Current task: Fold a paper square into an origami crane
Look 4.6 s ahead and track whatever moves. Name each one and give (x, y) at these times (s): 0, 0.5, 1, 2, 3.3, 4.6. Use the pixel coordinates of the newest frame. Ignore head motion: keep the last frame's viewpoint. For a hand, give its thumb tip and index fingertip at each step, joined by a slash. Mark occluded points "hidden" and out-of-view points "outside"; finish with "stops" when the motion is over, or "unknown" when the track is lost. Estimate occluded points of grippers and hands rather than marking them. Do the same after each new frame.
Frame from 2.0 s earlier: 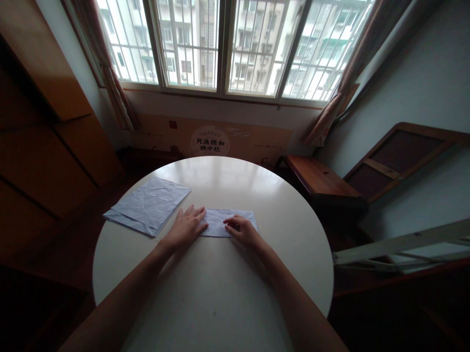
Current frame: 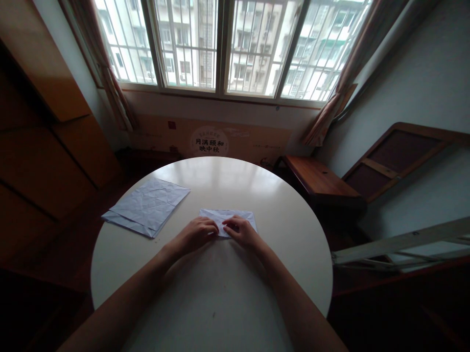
left hand: (217, 235)/(219, 238) (216, 232)/(216, 232) (208, 224)/(209, 225) (218, 232)/(223, 224) (211, 218)/(211, 213) (209, 212)/(209, 204)
right hand: (224, 228)/(221, 226) (226, 232)/(222, 233) (230, 228)/(225, 228) (225, 230)/(222, 229) (234, 217)/(233, 215) (231, 220)/(234, 223)

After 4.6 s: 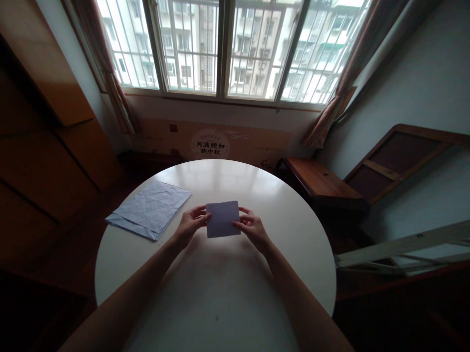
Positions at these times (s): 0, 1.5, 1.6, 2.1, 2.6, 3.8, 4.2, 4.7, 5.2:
folded pale lavender paper: (223, 219) (232, 236) (232, 237) (229, 245) (227, 243) (231, 225) (220, 215) (220, 217) (215, 217)
left hand: (211, 215)/(211, 207) (219, 223)/(219, 223) (218, 222)/(219, 222) (222, 227)/(224, 226) (219, 224)/(220, 223) (221, 238)/(226, 238) (214, 228)/(220, 225) (210, 224)/(212, 221) (207, 222)/(204, 213)
right hand: (233, 223)/(236, 225) (239, 215)/(237, 219) (238, 215)/(238, 218) (230, 223)/(230, 224) (234, 222)/(235, 224) (240, 217)/(241, 209) (219, 240)/(214, 233) (235, 228)/(235, 232) (231, 230)/(230, 229)

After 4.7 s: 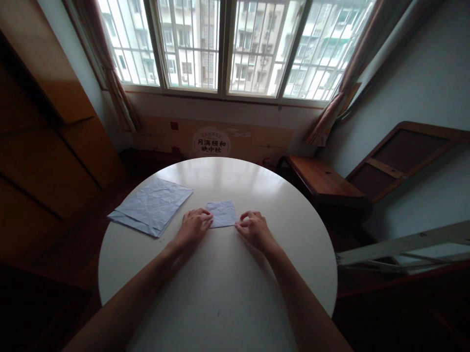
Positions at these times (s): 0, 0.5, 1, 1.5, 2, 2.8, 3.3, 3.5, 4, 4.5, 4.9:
folded pale lavender paper: (221, 214) (217, 214) (214, 207) (216, 215) (216, 213) (225, 222) (225, 222) (222, 218) (220, 214) (220, 218) (219, 219)
left hand: (211, 221)/(214, 219) (208, 220)/(206, 210) (209, 213)/(214, 210) (217, 232)/(220, 225) (218, 232)/(223, 228) (227, 248)/(232, 244) (228, 251)/(238, 242) (224, 244)/(232, 236) (223, 242)/(231, 226) (225, 239)/(231, 230) (219, 234)/(221, 232)
right hand: (236, 225)/(236, 229) (233, 228)/(231, 226) (241, 216)/(249, 194) (235, 231)/(229, 232) (236, 224)/(233, 227) (243, 215)/(239, 213) (240, 219)/(239, 213) (237, 221)/(235, 215) (229, 228)/(226, 221) (228, 229)/(225, 223) (237, 221)/(235, 216)

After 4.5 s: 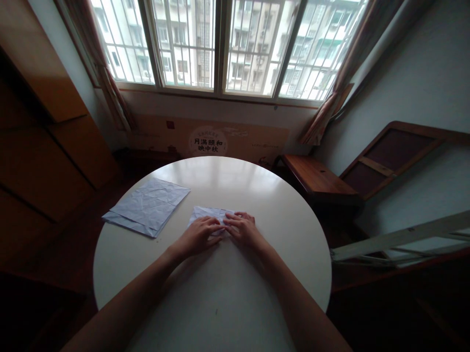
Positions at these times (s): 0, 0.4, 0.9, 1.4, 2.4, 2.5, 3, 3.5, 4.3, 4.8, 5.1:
folded pale lavender paper: (217, 217) (216, 218) (221, 222) (224, 226) (225, 226) (225, 225) (217, 215) (216, 215) (209, 214) (210, 211) (217, 216)
left hand: (222, 238)/(228, 229) (216, 233)/(218, 231) (224, 241)/(231, 239) (234, 262)/(241, 240) (231, 255)/(239, 245) (231, 253)/(238, 243) (218, 235)/(222, 229) (217, 233)/(221, 230) (215, 226)/(215, 227) (214, 221)/(218, 224) (204, 205)/(206, 207)
right hand: (225, 228)/(222, 222) (234, 220)/(232, 215) (235, 222)/(235, 223) (240, 222)/(239, 222) (239, 220)/(238, 220) (239, 217)/(238, 217) (225, 230)/(221, 225) (234, 220)/(233, 216) (229, 229)/(222, 216) (234, 214)/(239, 196) (239, 209)/(233, 203)

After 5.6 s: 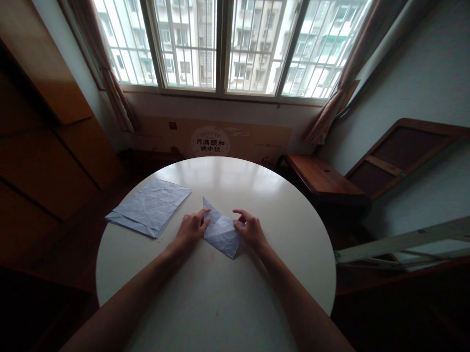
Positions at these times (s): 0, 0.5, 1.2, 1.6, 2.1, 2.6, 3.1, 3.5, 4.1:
folded pale lavender paper: (222, 232) (226, 229) (228, 221) (223, 215) (224, 217) (226, 219) (224, 218) (221, 213) (220, 213)
left hand: (208, 221)/(211, 212) (213, 228)/(218, 224) (219, 239)/(221, 228) (214, 227)/(216, 228) (217, 233)/(218, 233) (219, 235)/(226, 225) (221, 241)/(225, 236) (215, 233)/(221, 228) (207, 226)/(221, 216)
right hand: (236, 221)/(233, 212) (242, 218)/(240, 215) (243, 214)/(238, 210) (244, 214)/(239, 213) (236, 219)/(234, 221) (240, 218)/(241, 216) (230, 225)/(226, 221) (226, 231)/(221, 223) (226, 231)/(221, 223)

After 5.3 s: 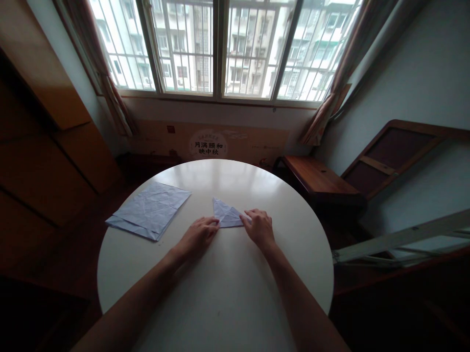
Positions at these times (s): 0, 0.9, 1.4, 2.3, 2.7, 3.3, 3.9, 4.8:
folded pale lavender paper: (227, 215) (225, 221) (225, 222) (226, 210) (226, 208) (229, 213) (222, 215) (230, 235)
left hand: (216, 232)/(221, 236) (216, 230)/(214, 220) (216, 233)/(213, 217) (210, 212)/(211, 212) (209, 211)/(212, 212) (211, 212)/(212, 213) (208, 211)/(205, 210) (218, 224)/(210, 226)
right hand: (241, 217)/(244, 213) (232, 227)/(234, 220) (232, 226)/(234, 218) (233, 215)/(234, 216) (233, 221)/(231, 218) (228, 232)/(223, 223) (241, 210)/(246, 201) (233, 217)/(235, 220)

